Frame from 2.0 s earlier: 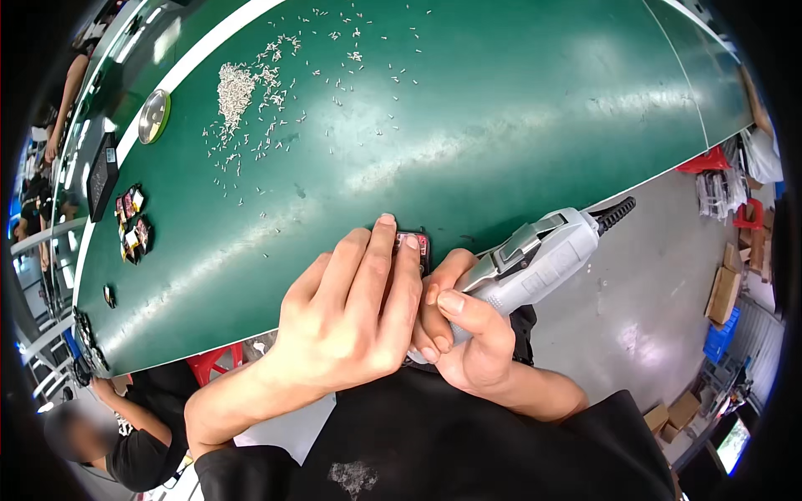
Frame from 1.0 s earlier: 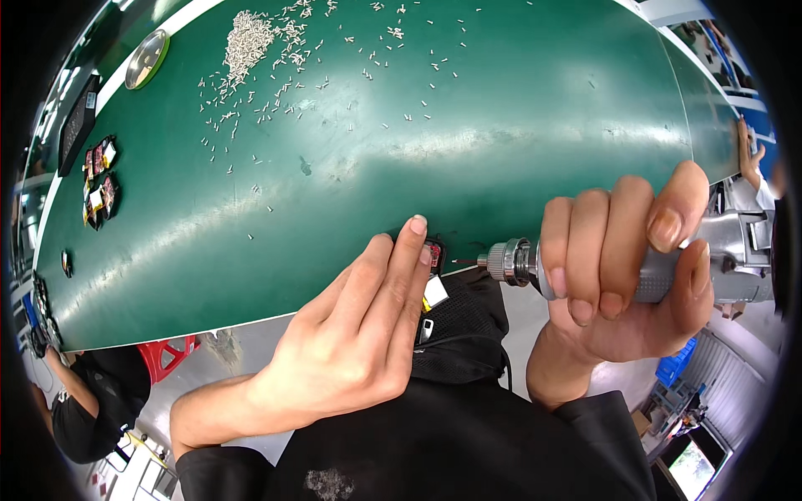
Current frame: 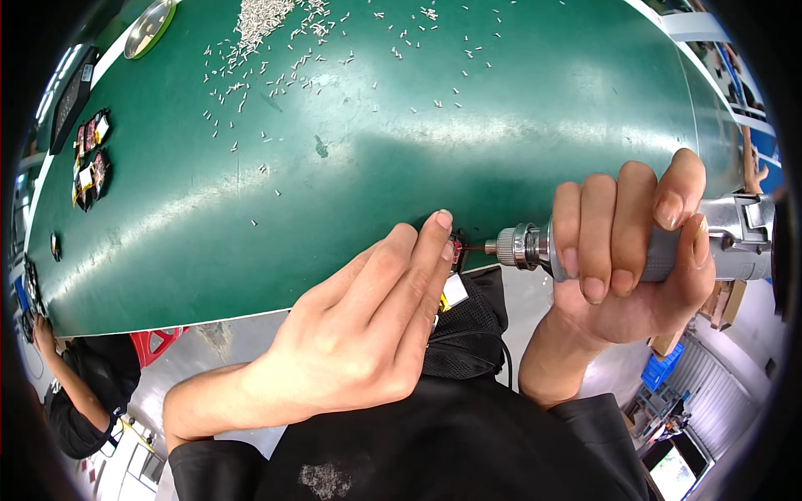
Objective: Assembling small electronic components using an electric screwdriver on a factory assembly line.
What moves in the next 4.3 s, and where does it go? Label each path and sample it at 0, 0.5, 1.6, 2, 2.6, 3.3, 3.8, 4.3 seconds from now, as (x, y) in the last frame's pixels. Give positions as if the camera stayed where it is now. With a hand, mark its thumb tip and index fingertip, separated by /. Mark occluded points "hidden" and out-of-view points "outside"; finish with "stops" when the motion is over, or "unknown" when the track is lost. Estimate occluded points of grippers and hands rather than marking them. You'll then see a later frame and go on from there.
silver electric screwdriver: (639, 247) (636, 251) (695, 366) (621, 183) (617, 186) (624, 196) (664, 273) (644, 266)
small black and red electronic component: (452, 261) (452, 261) (407, 288) (47, 253) (54, 239) stops
tiny silver screw: hidden hidden hidden hidden hidden hidden (426, 313) (442, 319)
left hand: (401, 283)/(429, 241) (397, 292)/(429, 244) (371, 299)/(409, 263) (83, 247)/(51, 234) (193, 147)/(203, 112) (195, 218)/(183, 218) (412, 307)/(433, 328) (431, 309)/(449, 330)
right hand: (712, 229)/(674, 215) (695, 243)/(656, 235) (652, 440)/(639, 396) (658, 158)/(639, 161) (643, 175)/(629, 182) (643, 178)/(635, 174) (742, 265)/(735, 257) (736, 253)/(726, 249)

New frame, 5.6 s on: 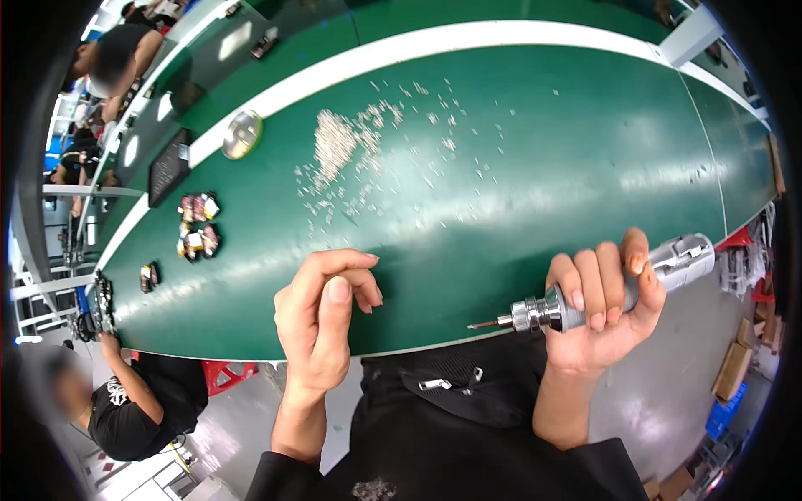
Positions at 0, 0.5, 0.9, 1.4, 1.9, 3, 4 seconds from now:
silver electric screwdriver: (610, 288) (595, 270) (602, 276) (604, 281) (578, 330) (591, 312) (584, 323)
small black and red electronic component: (264, 43) (262, 51) (254, 57) (447, 208) (471, 301) (477, 313) (475, 310)
tiny silver screw: (471, 327) hidden hidden hidden (453, 395) (484, 311) hidden
left hand: (337, 275)/(368, 267) (271, 62)/(251, 64) (254, 70)/(250, 51) (377, 240)/(430, 181) (439, 319)/(462, 283) (439, 338)/(458, 307) (450, 338)/(461, 305)
right hand: (650, 265)/(641, 269) (594, 266)/(585, 269) (590, 274)/(583, 275) (603, 279)/(590, 287) (576, 336)/(567, 339) (666, 339)/(619, 311) (516, 376)/(538, 344)

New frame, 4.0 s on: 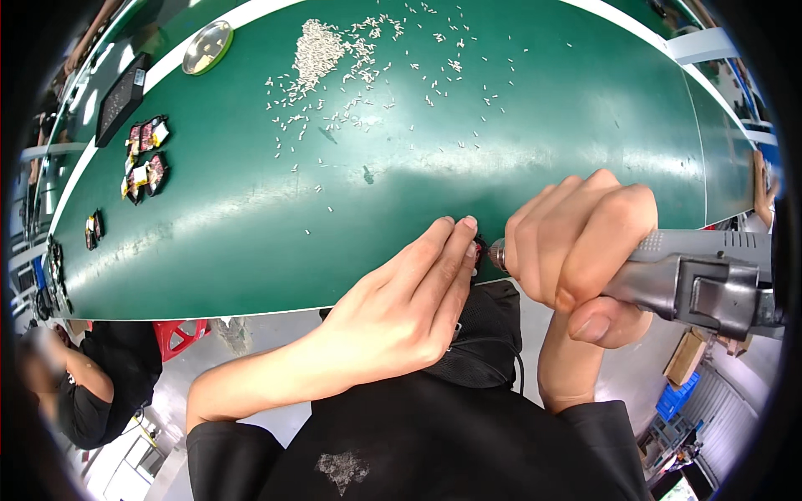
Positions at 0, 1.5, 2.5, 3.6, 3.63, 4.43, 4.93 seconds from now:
silver electric screwdriver: (639, 269) (620, 230) (642, 272) (639, 268) (639, 267) (632, 244) (615, 224)
small black and red electronic component: (476, 256) (107, 239) stops
tiny silver screw: hidden hidden (466, 298) (477, 293) (477, 291) (502, 268) (479, 269)
left hand: (435, 289)/(451, 251) (270, 122)/(275, 104) (450, 296)/(456, 295) (469, 292)/(463, 299) (468, 289)/(463, 297) (485, 278)/(488, 247) outside/(339, 39)
right hand: (564, 332)/(578, 293) (637, 219)/(623, 225) (705, 251)/(695, 252) (701, 256)/(690, 252) (699, 254)/(687, 251) (683, 222)/(673, 222) (625, 207)/(615, 208)

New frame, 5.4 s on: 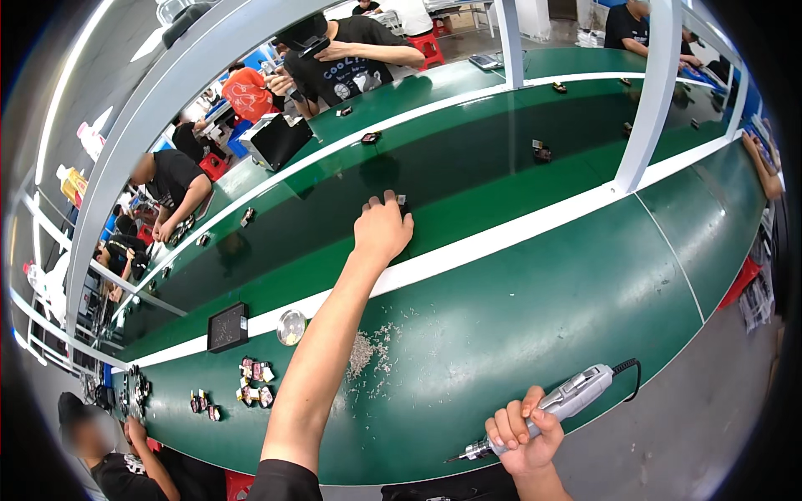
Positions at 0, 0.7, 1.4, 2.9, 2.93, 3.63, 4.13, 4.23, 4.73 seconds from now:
silver electric screwdriver: (545, 412) (549, 417) (506, 471) (510, 434) (509, 433) (487, 447) (512, 457) (519, 458) (529, 435)
small black and red electronic component: (397, 202) (427, 366) (443, 449) (455, 454) (454, 454) (459, 457) (454, 456) (439, 461) (224, 411)
left hand: (401, 216)/(386, 195) (401, 372)/(424, 341) (434, 457)/(443, 434) (438, 474)/(449, 452) (438, 474)/(449, 452) (440, 476)/(451, 452) (435, 473)/(448, 450) (418, 474)/(429, 455) (314, 428)/(307, 412)
right hand: (539, 410)/(530, 413) (544, 414)/(535, 419) (493, 474)/(487, 477) (535, 416)/(514, 424) (532, 416)/(513, 422) (463, 455)/(473, 445) (486, 497)/(483, 482) (524, 490)/(518, 479) (541, 431)/(536, 433)

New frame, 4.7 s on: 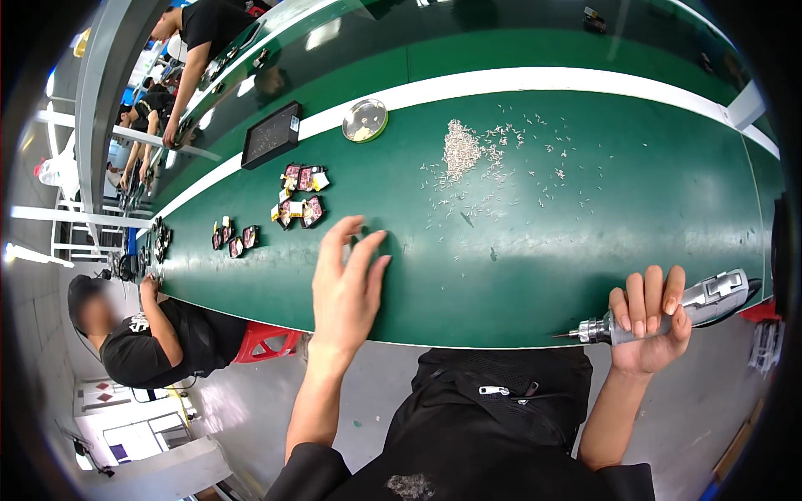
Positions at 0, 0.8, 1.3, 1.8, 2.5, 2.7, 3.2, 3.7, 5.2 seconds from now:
silver electric screwdriver: (664, 312) (663, 323) (661, 346) (659, 349) (664, 360) (663, 342) (669, 298) (667, 287) (673, 310)
small black and red electronic component: (594, 20) (594, 20) (594, 20) (594, 20) (594, 20) (594, 20) (594, 20) (528, 10) (614, 260)
tiny silver screw: hidden hidden (533, 367) (542, 371) (547, 369) (553, 365) (560, 316) hidden hidden
left hand: (373, 256)/(370, 231) (401, 254)/(396, 255) (532, 352)/(537, 366) (536, 364)/(546, 376) (540, 364)/(539, 368) (546, 362)/(545, 365) (512, 196)/(502, 187) (522, 30)/(509, 14) (567, 293)/(603, 258)
right hand: (681, 310)/(669, 312) (682, 309)/(672, 315) (718, 335)/(705, 333) (718, 339)/(709, 336) (709, 359)/(696, 355) (707, 340)/(694, 336) (679, 286)/(669, 287) (659, 282)/(653, 283) (676, 303)/(667, 306)

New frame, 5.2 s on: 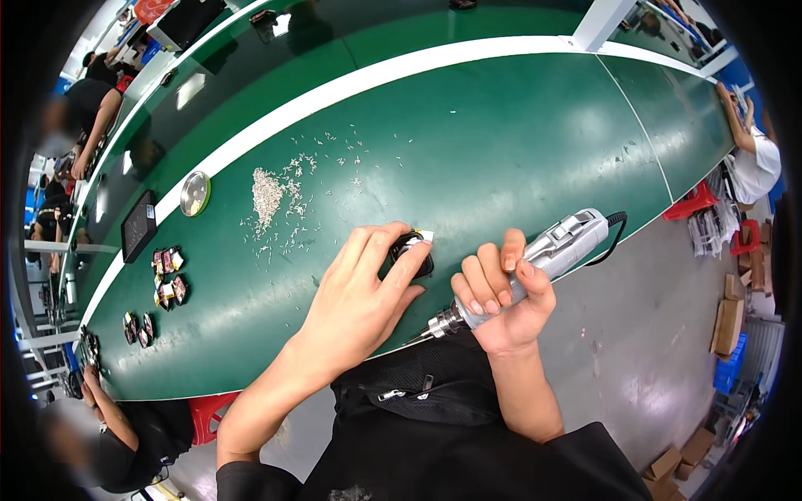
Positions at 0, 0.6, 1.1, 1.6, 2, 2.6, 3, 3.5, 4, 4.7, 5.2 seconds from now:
silver electric screwdriver: (526, 271) (532, 280) (536, 287) (528, 293) (529, 296) (495, 332) (499, 326) (541, 315) (505, 279) (494, 296) (528, 319)
small black and red electronic component: (412, 253) (415, 240) (413, 314) (412, 309) (409, 310) (418, 312) (419, 308) (419, 311) (418, 312) (418, 313) (373, 347)
tiny silver screw: hidden hidden (425, 355) (424, 359) (425, 362) hidden hidden hidden (417, 304) hidden hidden
left hand: (410, 290)/(427, 246) (388, 241)/(402, 223) (378, 301)/(394, 283) (399, 333)/(417, 296) (394, 325)/(403, 295) (406, 326)/(412, 303) (408, 332)/(418, 305) (409, 333)/(413, 310) (403, 350)/(413, 313) (403, 348)/(415, 316) (383, 365)/(388, 337)

